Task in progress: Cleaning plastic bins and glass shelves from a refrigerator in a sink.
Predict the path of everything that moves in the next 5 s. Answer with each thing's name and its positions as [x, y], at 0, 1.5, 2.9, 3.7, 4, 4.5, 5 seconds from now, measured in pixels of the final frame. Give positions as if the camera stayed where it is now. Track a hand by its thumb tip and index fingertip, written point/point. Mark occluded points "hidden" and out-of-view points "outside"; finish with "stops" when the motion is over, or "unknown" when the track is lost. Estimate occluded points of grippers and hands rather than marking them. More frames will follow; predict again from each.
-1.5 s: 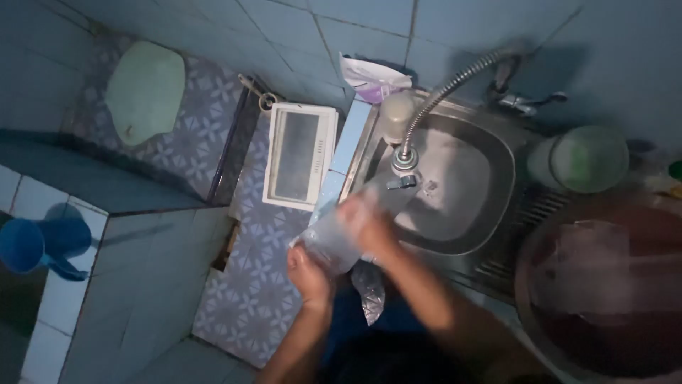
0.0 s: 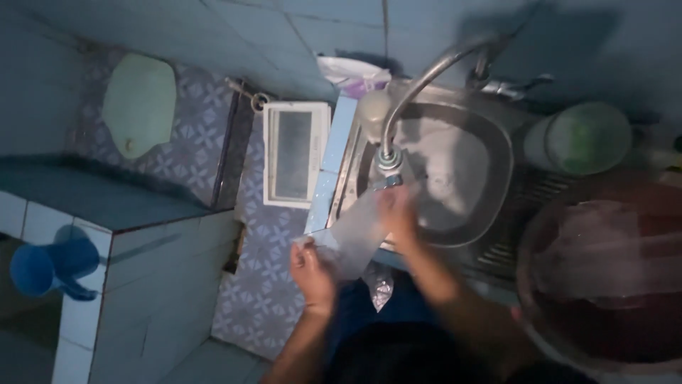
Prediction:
long clear plastic fridge bin: [360, 229] [377, 230] [362, 243] [360, 244] [362, 246] [370, 239] [372, 237]
yellow and green sponge: hidden hidden [363, 237] [391, 212] [388, 208] [375, 236] hidden
left hand: [308, 243]/[316, 243] [322, 245]/[325, 247] [328, 263]/[315, 250] [323, 262]/[322, 254] [320, 269]/[319, 259] [322, 268]/[321, 257] [321, 263]/[328, 256]
right hand: [381, 195]/[390, 190] [405, 170]/[411, 176] [358, 262]/[354, 242] [379, 230]/[380, 219] [383, 232]/[378, 222] [360, 249]/[360, 240] [348, 263]/[342, 251]

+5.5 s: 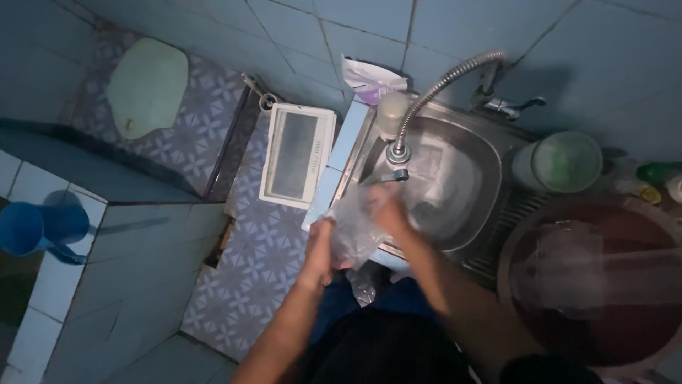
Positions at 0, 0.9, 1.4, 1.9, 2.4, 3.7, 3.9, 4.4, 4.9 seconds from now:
long clear plastic fridge bin: [360, 221] [363, 220] [362, 229] [356, 205] [354, 200] [353, 212] [354, 219] stops
left hand: [328, 220]/[332, 220] [334, 226]/[334, 214] [321, 234]/[333, 225] [315, 211]/[323, 207] [315, 201]/[328, 205] [300, 214]/[316, 214] [302, 220]/[315, 215] [300, 220]/[319, 214] [306, 216]/[321, 212]
right hand: [361, 212]/[360, 202] [381, 189]/[387, 184] [373, 206]/[379, 186] [323, 234]/[323, 211] [333, 233]/[326, 209] [377, 209]/[373, 197] [372, 200]/[375, 197] [395, 184]/[393, 180] [379, 178]/[379, 178]

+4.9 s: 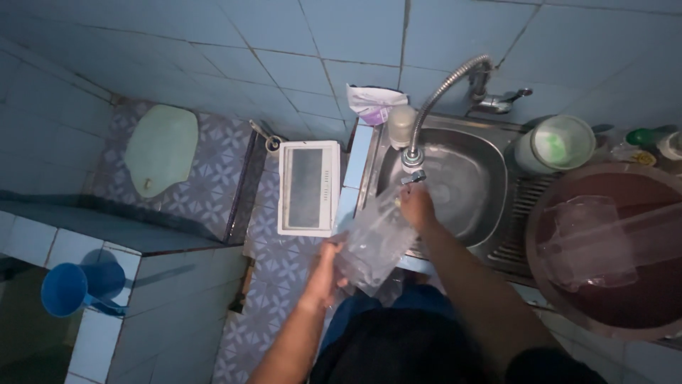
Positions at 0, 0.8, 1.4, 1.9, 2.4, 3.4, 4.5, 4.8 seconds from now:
long clear plastic fridge bin: [382, 237] [405, 220] [385, 227] [383, 212] [385, 214] [377, 224] stops
yellow and green sponge: [401, 199] [452, 206] [395, 227] [399, 235] [403, 239] hidden [361, 215] [378, 236]
left hand: [334, 243]/[346, 237] [377, 271]/[375, 229] [360, 285]/[350, 239] [338, 247]/[326, 240] [334, 222]/[338, 224] [315, 222]/[332, 231] [330, 221]/[354, 235] [343, 216]/[357, 231]
right hand: [391, 198]/[391, 198] [455, 207]/[463, 198] [387, 236]/[391, 226] [396, 247]/[400, 231] [407, 246]/[412, 234] [379, 237]/[376, 226] [373, 235]/[356, 226] [393, 245]/[381, 237]

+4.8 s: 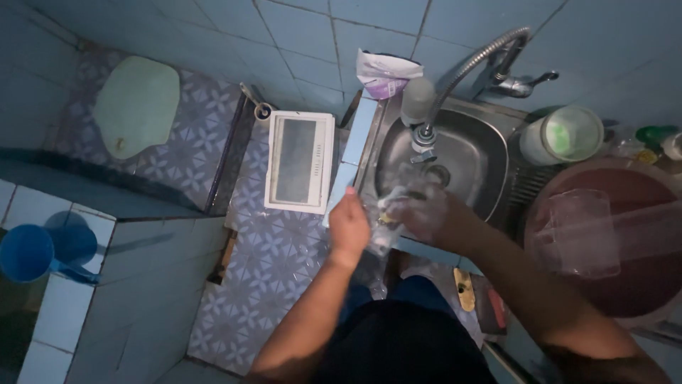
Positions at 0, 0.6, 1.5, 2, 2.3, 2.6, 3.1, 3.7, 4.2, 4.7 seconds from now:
long clear plastic fridge bin: [389, 203] [396, 205] [383, 211] [375, 204] [371, 210] [368, 211] [371, 211] [360, 205] [364, 208] [387, 207]
yellow and green sponge: [389, 213] [387, 199] [375, 236] [370, 203] [442, 170] [372, 195] [399, 205] [398, 231] [411, 221] [417, 231]
left hand: [350, 191]/[362, 207] [354, 188]/[369, 202] [313, 205]/[336, 213] [301, 219]/[328, 212] [300, 232]/[322, 220] [296, 234]/[319, 220] [302, 227]/[324, 212] [297, 207]/[310, 214] [284, 222]/[308, 229] [290, 217]/[305, 216]
right hand: [404, 224]/[392, 215] [397, 215]/[387, 205] [376, 238]/[381, 225] [374, 207]/[370, 196] [380, 196]/[374, 191] [370, 206]/[362, 198] [393, 215]/[387, 203] [402, 209]/[392, 214] [416, 199]/[404, 198] [433, 210]/[426, 202]

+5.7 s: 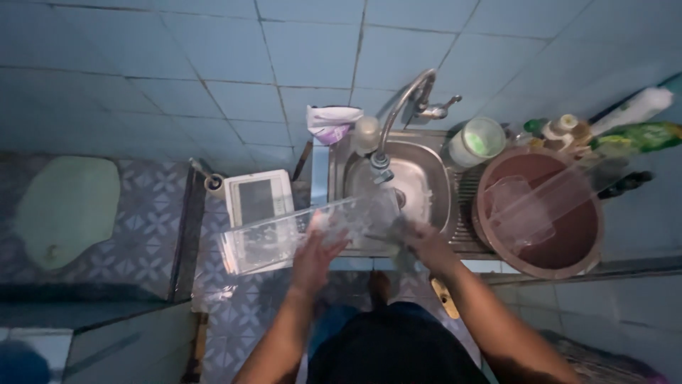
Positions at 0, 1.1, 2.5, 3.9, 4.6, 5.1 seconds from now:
long clear plastic fridge bin: [311, 229] [291, 248] [277, 220] [250, 212] [279, 243] [281, 261]
yellow and green sponge: [403, 247] hidden [320, 196] [322, 227] [503, 110] [487, 129]
left hand: [313, 231]/[318, 212] [317, 246]/[314, 225] [260, 225]/[271, 212] [261, 241]/[267, 224] [289, 258]/[296, 258] [319, 275]/[314, 274]
right hand: [395, 233]/[394, 233] [340, 230]/[336, 218] [325, 221]/[322, 198] [346, 233]/[337, 218] [507, 114]/[514, 107] [366, 234]/[367, 222]

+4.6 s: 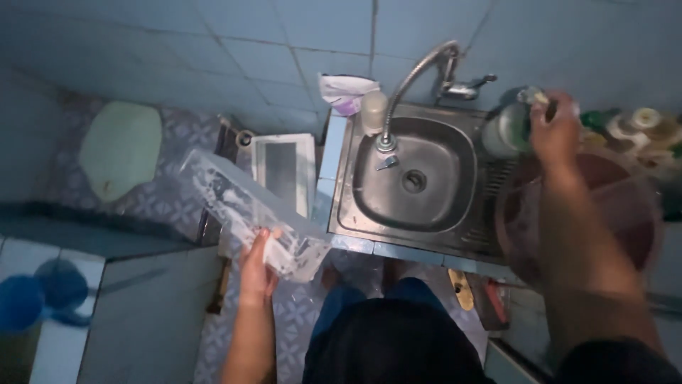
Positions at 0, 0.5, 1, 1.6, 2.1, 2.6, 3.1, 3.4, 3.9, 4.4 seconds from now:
long clear plastic fridge bin: [256, 217] [253, 235] [298, 228] [369, 233] [341, 224] [339, 219] [337, 217] [339, 218] [344, 220] [358, 198]
yellow and green sponge: [536, 99] [514, 121] stops
chrome faucet lever handle: [486, 80] [486, 80] [486, 80] [473, 99] [467, 105] [467, 105] [467, 105] [467, 105] [467, 105] hidden
left hand: [262, 233]/[273, 234] [288, 256]/[286, 253] [321, 266]/[311, 253] [351, 273]/[348, 249] [348, 255]/[346, 241] [344, 249]/[346, 238] [346, 269]/[346, 235] [345, 261]/[345, 241] [346, 249]/[348, 242] [363, 219]/[365, 215]
right hand: [538, 105]/[550, 97] [359, 219]/[365, 206] [412, 176]/[413, 176] [472, 122]/[473, 111] [374, 160]/[365, 162] [389, 140]/[369, 142] [378, 147]/[360, 147] [352, 156]/[358, 144] [370, 147]/[360, 157] [444, 115]/[434, 121]

